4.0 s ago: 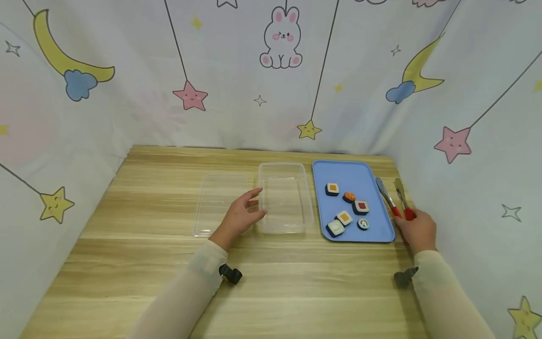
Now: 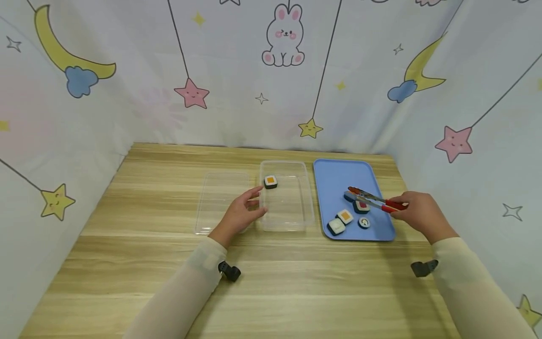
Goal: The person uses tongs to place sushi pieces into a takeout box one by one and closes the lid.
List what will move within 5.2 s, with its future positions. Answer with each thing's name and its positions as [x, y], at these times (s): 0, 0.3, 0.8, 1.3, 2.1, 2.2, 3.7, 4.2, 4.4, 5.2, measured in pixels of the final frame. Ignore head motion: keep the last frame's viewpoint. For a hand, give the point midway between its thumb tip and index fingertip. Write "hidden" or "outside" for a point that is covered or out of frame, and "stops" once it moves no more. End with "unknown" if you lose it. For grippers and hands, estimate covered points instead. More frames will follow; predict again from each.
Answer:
red-handled metal tongs: [379, 201] [378, 197] [342, 176] [306, 178] [378, 195] [388, 206] [299, 191] [300, 191] [327, 190] [397, 236]
orange roe sushi: [351, 194] [351, 189] [312, 171] [284, 179] stops
square sushi with red center: [362, 206] [362, 206] [362, 206] [362, 206] [362, 206] [362, 206] [272, 190] [271, 196] stops
right hand: [381, 208] [383, 205] [349, 184] [312, 182] [381, 202] [391, 213] [304, 194] [306, 194] [333, 195] [404, 243]

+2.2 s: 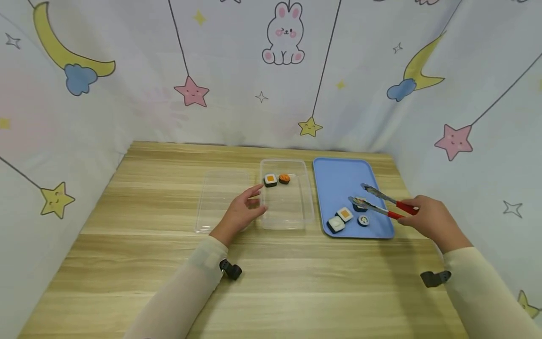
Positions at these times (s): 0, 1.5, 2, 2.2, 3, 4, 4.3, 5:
red-handled metal tongs: [387, 204] [299, 189] [300, 189] [327, 188] [396, 233] [325, 194] [300, 203] [363, 198]
square sushi with red center: [360, 204] [272, 189] [271, 194] stops
small round sushi roll: [362, 220] [362, 220] [362, 220] [362, 220] [363, 221] [291, 191] [271, 206] [269, 209]
right hand: [391, 211] [304, 192] [306, 192] [333, 193] [403, 241] [331, 199] [305, 204] [367, 206]

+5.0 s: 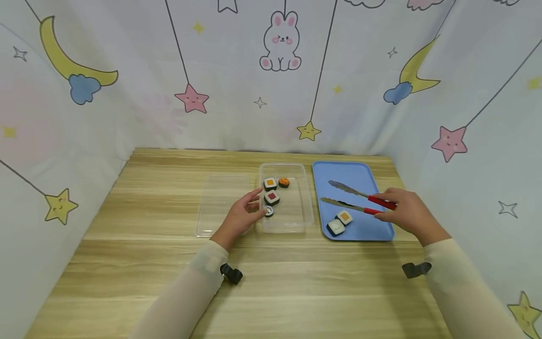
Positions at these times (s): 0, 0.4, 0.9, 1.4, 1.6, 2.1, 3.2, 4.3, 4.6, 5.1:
red-handled metal tongs: [362, 200] [384, 224] [380, 228] [379, 208] [360, 198] [319, 195] [376, 230] [366, 202] [330, 190] [311, 189]
square sushi with orange center: [345, 218] [345, 218] [344, 218] [342, 195] [323, 188] [286, 198] [283, 211] stops
square sushi with pale center: [335, 227] [335, 227] [335, 227] [335, 227] [335, 227] [335, 227] [335, 227] [328, 190] [296, 187] [285, 195]
right hand: [365, 207] [389, 231] [384, 232] [384, 215] [366, 204] [324, 196] [380, 230] [369, 207] [335, 193] [317, 189]

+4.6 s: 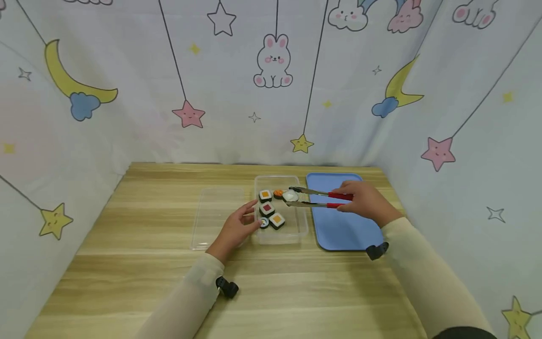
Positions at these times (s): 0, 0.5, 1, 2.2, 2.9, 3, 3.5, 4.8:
red-handled metal tongs: [323, 199] [305, 198] [364, 193] [392, 218] stops
square sushi with pale center: [290, 197] [280, 205] stops
clear plastic lid: [218, 218] [218, 218] [218, 218] [218, 218] [218, 218] [218, 218] [221, 218] [246, 185]
left hand: [255, 210] [255, 210] [255, 210] [243, 203] [209, 207] [209, 207] [208, 206] [222, 173]
right hand: [328, 202] [311, 198] [362, 200] [388, 219] [240, 200] [228, 202] [231, 206] [264, 176]

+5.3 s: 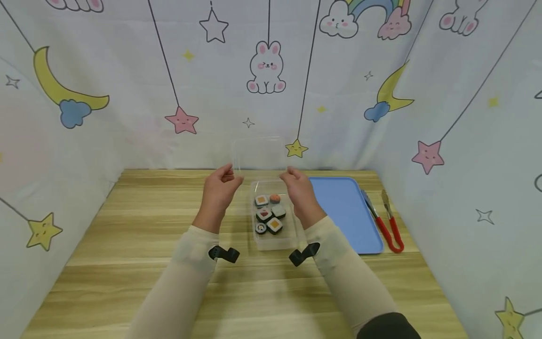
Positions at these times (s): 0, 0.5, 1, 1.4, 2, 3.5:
clear plastic lid: [260, 172] [268, 164] [272, 166] [275, 172] [277, 192] [278, 213]
left hand: [234, 171] [240, 166] [241, 168] [241, 176] [245, 201] [256, 212]
right hand: [279, 169] [289, 162] [298, 163] [300, 171] [297, 186] [293, 202]

